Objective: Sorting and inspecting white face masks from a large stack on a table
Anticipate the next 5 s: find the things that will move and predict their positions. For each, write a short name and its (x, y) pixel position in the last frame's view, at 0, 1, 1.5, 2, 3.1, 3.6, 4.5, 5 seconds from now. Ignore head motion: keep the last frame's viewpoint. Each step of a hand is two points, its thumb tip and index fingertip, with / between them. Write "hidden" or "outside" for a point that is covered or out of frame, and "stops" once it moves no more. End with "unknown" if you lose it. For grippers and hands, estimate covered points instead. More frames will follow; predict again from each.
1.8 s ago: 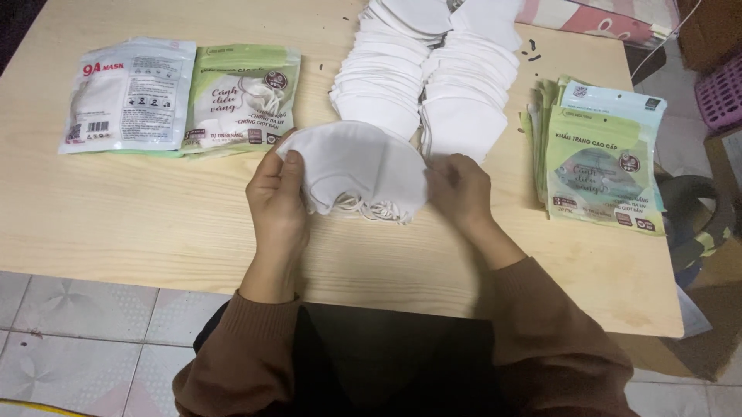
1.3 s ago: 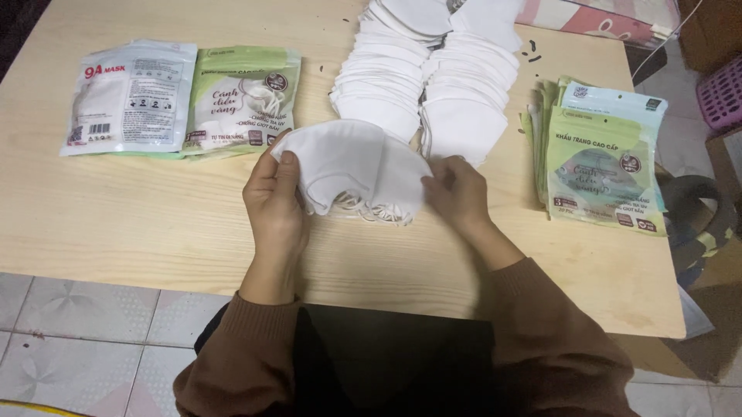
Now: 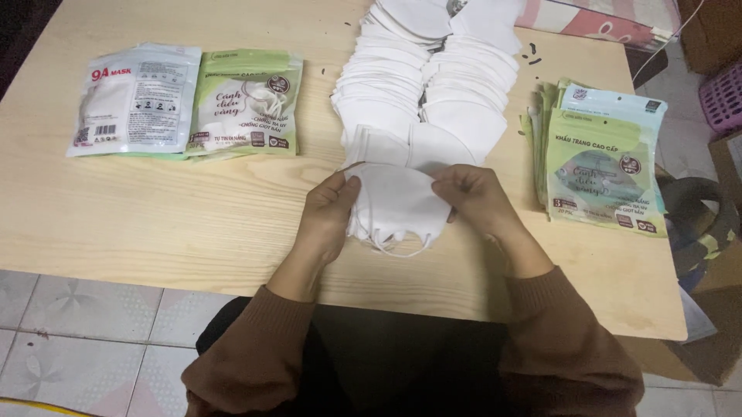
bunch of white face masks: (392, 203) (385, 203) (384, 203) (378, 201) (375, 207) (392, 209) (375, 191) (388, 199)
white face mask: (441, 148) (435, 157) (430, 161) (440, 185) (421, 182) hidden hidden hidden
white face mask: hidden hidden hidden hidden hidden (464, 132) (447, 144) (448, 146)
left hand: (356, 178)/(364, 165) (359, 180)/(364, 166) (357, 181)/(363, 168) (357, 180)/(363, 167) (362, 181)/(369, 172) (370, 185)/(376, 176) (342, 171)/(345, 160) (363, 182)/(354, 158)
right hand: (436, 187)/(432, 180) (461, 170)/(460, 160) (454, 166)/(459, 158) (471, 164)/(473, 148) (461, 166)/(460, 159) (415, 189)/(414, 184) (459, 162)/(476, 136) (464, 160)/(475, 140)

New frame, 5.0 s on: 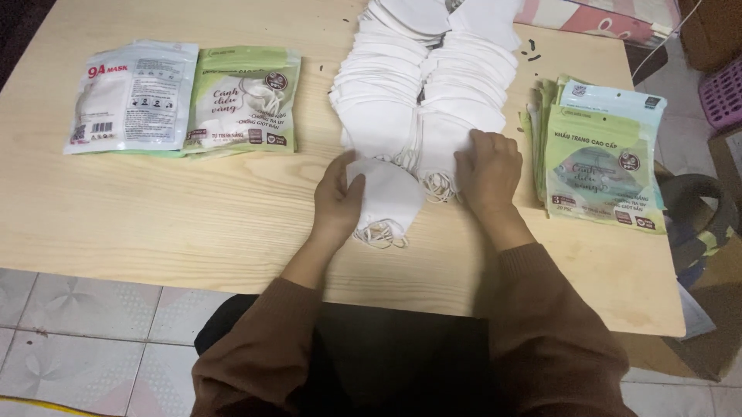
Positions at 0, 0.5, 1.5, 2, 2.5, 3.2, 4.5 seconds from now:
bunch of white face masks: (385, 195) (386, 191) (380, 177) (378, 181) (388, 191) (392, 190) (384, 192)
white face mask: hidden hidden (447, 144) (450, 147) (407, 192) hidden hidden
white face mask: hidden hidden hidden hidden (451, 137) (443, 144) (416, 191)
left hand: (360, 177)/(352, 153) (360, 177)/(374, 166) (345, 156)/(349, 146) (349, 160)/(352, 152) (358, 162)/(365, 160) (361, 168)/(368, 165) (362, 167)/(368, 162)
right hand: (462, 156)/(473, 135) (456, 146)/(475, 123) (460, 161)/(478, 133) (474, 140)/(476, 137) (412, 176)/(414, 170) (456, 164)/(470, 139) (432, 172)/(432, 162)

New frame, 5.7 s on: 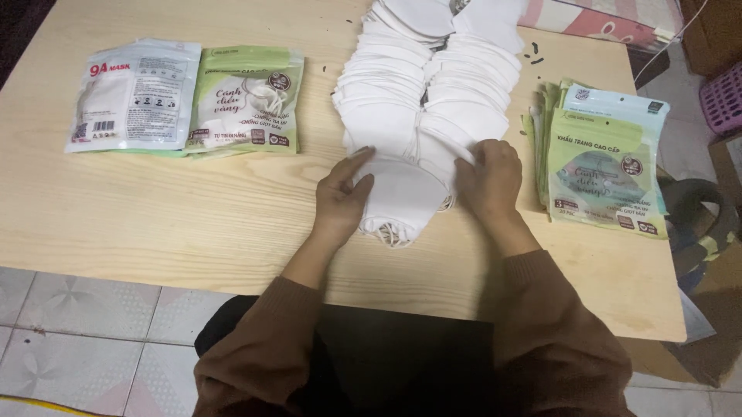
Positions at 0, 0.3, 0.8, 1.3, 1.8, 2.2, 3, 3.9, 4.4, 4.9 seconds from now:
bunch of white face masks: (400, 197) (400, 196) (390, 184) (384, 184) (393, 182) (392, 192) (388, 183) (389, 187) (394, 197) (395, 207)
white face mask: (444, 153) (449, 155) (461, 137) (413, 176) (404, 182) (400, 192) hidden hidden hidden hidden
white face mask: hidden hidden hidden hidden hidden hidden (445, 148) (410, 186) hidden hidden
left hand: (369, 177)/(371, 152) (368, 178)/(378, 168) (361, 172)/(371, 160) (357, 149)/(376, 150) (365, 157)/(372, 148) (372, 165)/(376, 157) (358, 161)/(366, 152) (364, 160)/(373, 153) (376, 169)/(388, 163) (381, 172)/(390, 167)
right hand: (465, 163)/(475, 156) (471, 155)/(477, 150) (493, 137)/(505, 131) (443, 164)/(454, 154) (430, 175)/(435, 167) (420, 186)/(423, 178) (469, 160)/(476, 148) (441, 166)/(444, 161) (413, 176)/(414, 165) (411, 178)/(406, 171)

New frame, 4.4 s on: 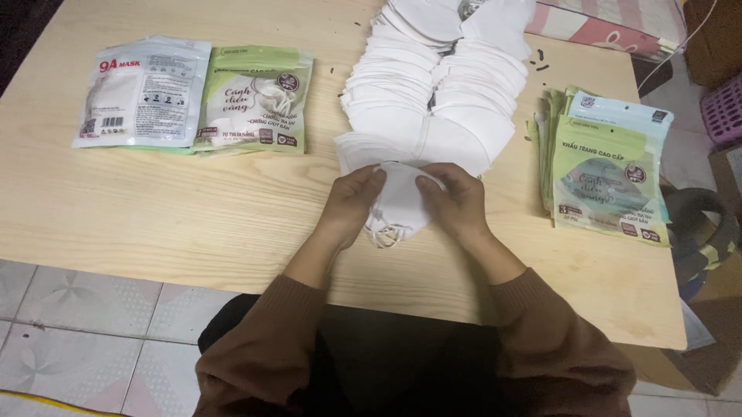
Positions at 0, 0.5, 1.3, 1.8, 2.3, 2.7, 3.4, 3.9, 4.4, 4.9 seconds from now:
bunch of white face masks: (400, 199) (401, 209) (331, 144) (333, 145) (385, 185) (388, 189) (315, 139) (320, 144) (378, 175) (309, 136)
white face mask: hidden hidden (391, 170) (413, 161) (397, 185) hidden hidden hidden hidden hidden
white face mask: hidden hidden hidden hidden hidden hidden (389, 182) (426, 149) (390, 175) hidden
left hand: (383, 171)/(394, 166) (388, 174)/(396, 169) (294, 137)/(297, 125) (295, 138)/(297, 127) (354, 162)/(363, 149) (365, 164)/(371, 156) (272, 137)/(272, 123) (284, 141)/(288, 127) (342, 156)/(350, 146) (263, 132)/(270, 121)
right hand: (419, 179)/(420, 168) (417, 181)/(412, 174) (393, 188)/(410, 150) (425, 159)/(433, 151) (409, 185)/(416, 174) (409, 175)/(411, 173) (408, 189)/(417, 164) (443, 156)/(448, 146) (401, 179)/(406, 169) (401, 182)/(411, 161)

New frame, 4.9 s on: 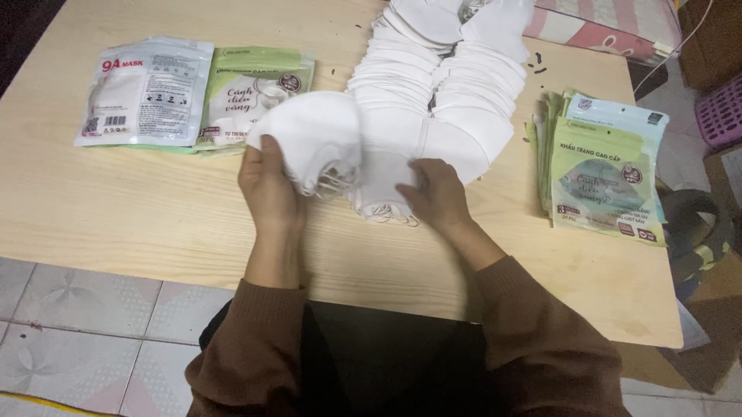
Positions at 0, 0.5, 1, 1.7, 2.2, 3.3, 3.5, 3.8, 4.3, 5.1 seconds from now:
bunch of white face masks: (311, 137) (311, 138) (377, 171) (323, 141) (316, 141) (391, 174) (399, 176) (395, 183) (398, 181) (404, 172)
white face mask: (386, 180) (401, 171) (397, 171) hidden hidden hidden hidden hidden hidden hidden
white face mask: hidden hidden hidden (386, 186) (384, 185) (429, 160) hidden hidden hidden hidden
left hand: (266, 133)/(272, 121) (271, 137)/(273, 122) (336, 155)/(344, 144) (283, 138)/(282, 125) (273, 133)/(275, 122) (356, 149)/(371, 147) (344, 139)/(372, 148) (361, 160)/(366, 154) (356, 158)/(368, 160) (363, 156)/(366, 145)
right hand: (401, 183)/(411, 162) (427, 164)/(435, 156) (410, 173)/(419, 160) (407, 177)/(418, 156) (394, 189)/(408, 166) (458, 151)/(468, 142) (441, 164)/(447, 155) (428, 172)/(434, 166) (437, 169)/(439, 156) (464, 157)/(458, 151)

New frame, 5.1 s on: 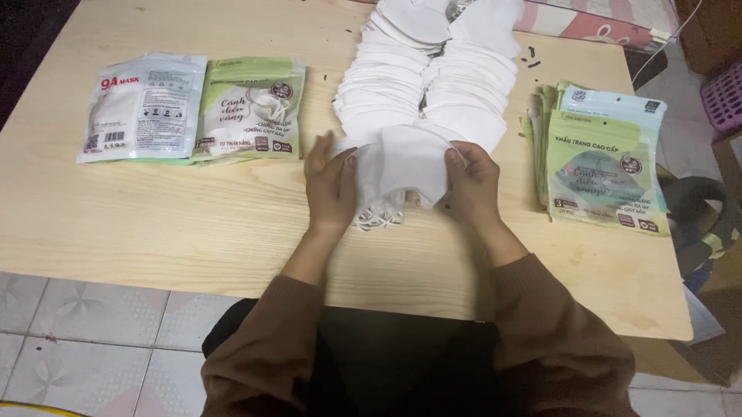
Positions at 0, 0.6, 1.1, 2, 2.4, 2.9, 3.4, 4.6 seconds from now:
bunch of white face masks: (394, 171) (388, 184) (382, 184) (308, 144) (370, 170) (319, 143) (298, 133) (293, 131)
white face mask: hidden hidden hidden (428, 133) (387, 170) hidden hidden hidden
white face mask: hidden hidden hidden hidden hidden (386, 171) (396, 147) hidden
left hand: (351, 158)/(354, 146) (353, 158)/(359, 145) (361, 167)/(364, 147) (267, 141)/(267, 131) (332, 157)/(335, 145) (275, 137)/(280, 124) (255, 136)/(255, 121) (260, 136)/(260, 122)
right hand: (454, 154)/(448, 148) (422, 168)/(418, 164) (424, 165)/(417, 163) (456, 135)/(458, 130) (413, 168)/(412, 164) (400, 175)/(411, 154) (420, 154)/(430, 155) (396, 179)/(408, 157)

